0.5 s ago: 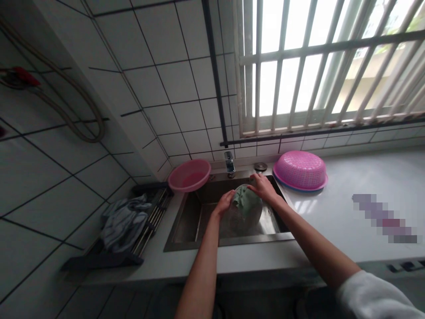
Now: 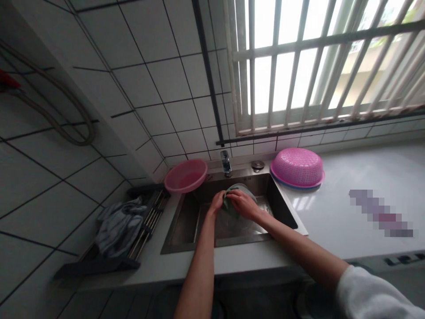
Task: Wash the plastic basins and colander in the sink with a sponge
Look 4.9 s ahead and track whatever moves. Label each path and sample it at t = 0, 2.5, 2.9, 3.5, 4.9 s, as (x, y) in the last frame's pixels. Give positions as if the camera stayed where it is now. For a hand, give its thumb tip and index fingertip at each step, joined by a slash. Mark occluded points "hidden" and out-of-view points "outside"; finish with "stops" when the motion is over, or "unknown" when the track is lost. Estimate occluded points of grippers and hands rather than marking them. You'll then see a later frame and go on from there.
green dishcloth: (230, 200) (236, 186) (236, 191) (230, 199) (230, 202)
left hand: (226, 190)/(228, 196) (218, 186)/(225, 194) unknown
right hand: (232, 200)/(224, 198) (239, 195)/(235, 190) (240, 194)/(235, 189) (237, 201)/(229, 194) (233, 205)/(225, 201)

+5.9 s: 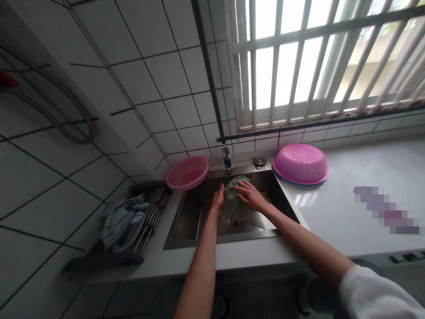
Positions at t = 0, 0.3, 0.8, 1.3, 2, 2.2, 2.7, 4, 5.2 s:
left hand: (224, 182)/(228, 192) (227, 183)/(228, 191) (216, 187)/(219, 185) (223, 182)/(227, 192) (224, 184)/(227, 193) (225, 185)/(228, 191) (225, 186)/(228, 192) (224, 180)/(227, 192) (223, 180)/(230, 189)
right hand: (238, 196)/(232, 189) (234, 204)/(226, 199) (238, 194)/(235, 185) (238, 191)/(234, 185) (238, 197)/(234, 188) (232, 210)/(224, 205) (232, 211)/(224, 207) (233, 209)/(224, 204) (241, 188)/(240, 180)

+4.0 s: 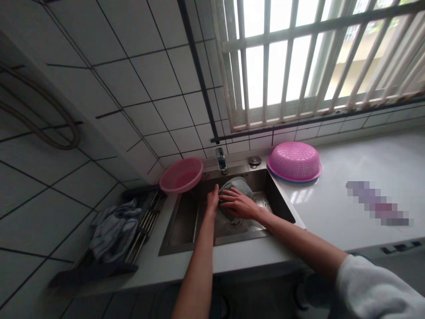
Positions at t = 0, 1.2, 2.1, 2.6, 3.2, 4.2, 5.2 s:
green dishcloth: (227, 201) (236, 191) (227, 198) (230, 192) (227, 195) (234, 189) (227, 203)
right hand: (229, 211)/(220, 206) (237, 190)/(236, 182) (228, 214)/(218, 209) (231, 205)/(224, 199) (231, 207)/(222, 203) (237, 192)/(233, 184) (227, 211)/(219, 201)

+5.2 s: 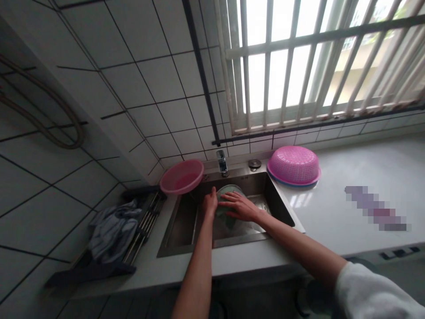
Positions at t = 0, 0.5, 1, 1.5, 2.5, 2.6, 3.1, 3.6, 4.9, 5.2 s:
green dishcloth: (228, 205) (226, 203) (226, 203) (228, 198) (236, 192) (233, 197) (229, 191) (230, 191) (227, 195) (226, 197)
left hand: (215, 187)/(220, 196) (217, 185)/(223, 194) (218, 184)/(224, 194) (220, 185)/(225, 196) (222, 185)/(227, 198) (222, 185)/(227, 197) (219, 186)/(224, 197) (221, 185)/(227, 195) (213, 192)/(213, 187) (215, 190)/(218, 194)
right hand: (228, 213)/(219, 203) (228, 216)/(219, 210) (228, 213)/(220, 207) (230, 210)/(223, 203) (237, 195)/(235, 185) (231, 205)/(227, 193) (231, 201)/(228, 194) (231, 203)/(225, 196) (233, 201)/(229, 191) (229, 212)/(220, 204)

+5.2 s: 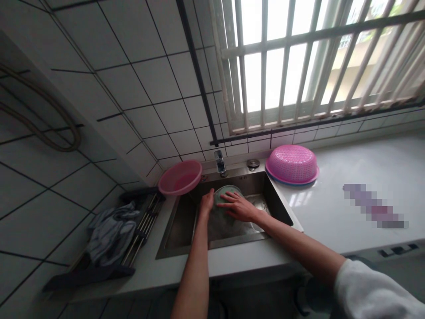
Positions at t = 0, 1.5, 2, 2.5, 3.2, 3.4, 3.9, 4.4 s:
clear plastic colander: (227, 208) (234, 200) (234, 202) (232, 202) (234, 200) stops
green dishcloth: (224, 197) (228, 190) (228, 196) (229, 192) (231, 189) (226, 197) (225, 201) (227, 197)
right hand: (227, 212)/(219, 204) (232, 199)/(227, 191) (229, 206)/(222, 198) (233, 194)/(230, 185) (232, 200)/(230, 184) (226, 213)/(219, 199) (226, 210)/(218, 204) (227, 207)/(220, 199)

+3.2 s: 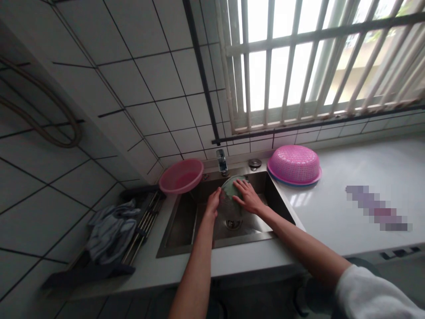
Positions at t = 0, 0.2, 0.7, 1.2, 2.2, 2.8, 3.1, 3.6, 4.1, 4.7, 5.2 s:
clear plastic colander: (236, 199) (234, 201) (236, 199) (237, 201) (232, 205) (234, 205) (233, 205) (234, 204) (228, 200) (228, 206) (186, 183)
green dishcloth: (233, 189) (228, 196) (226, 201) (229, 197) (225, 208) (227, 191) (233, 197) (215, 204) (219, 201) (251, 196) (255, 196)
right hand: (233, 199)/(232, 184) (227, 213)/(221, 198) (228, 210)/(219, 204) (229, 206)/(222, 199) (227, 215)/(217, 211) (231, 202)/(224, 197) (236, 194)/(231, 188) (225, 209)/(215, 203) (225, 209)/(215, 199) (249, 190)/(249, 192) (249, 184)/(250, 185)

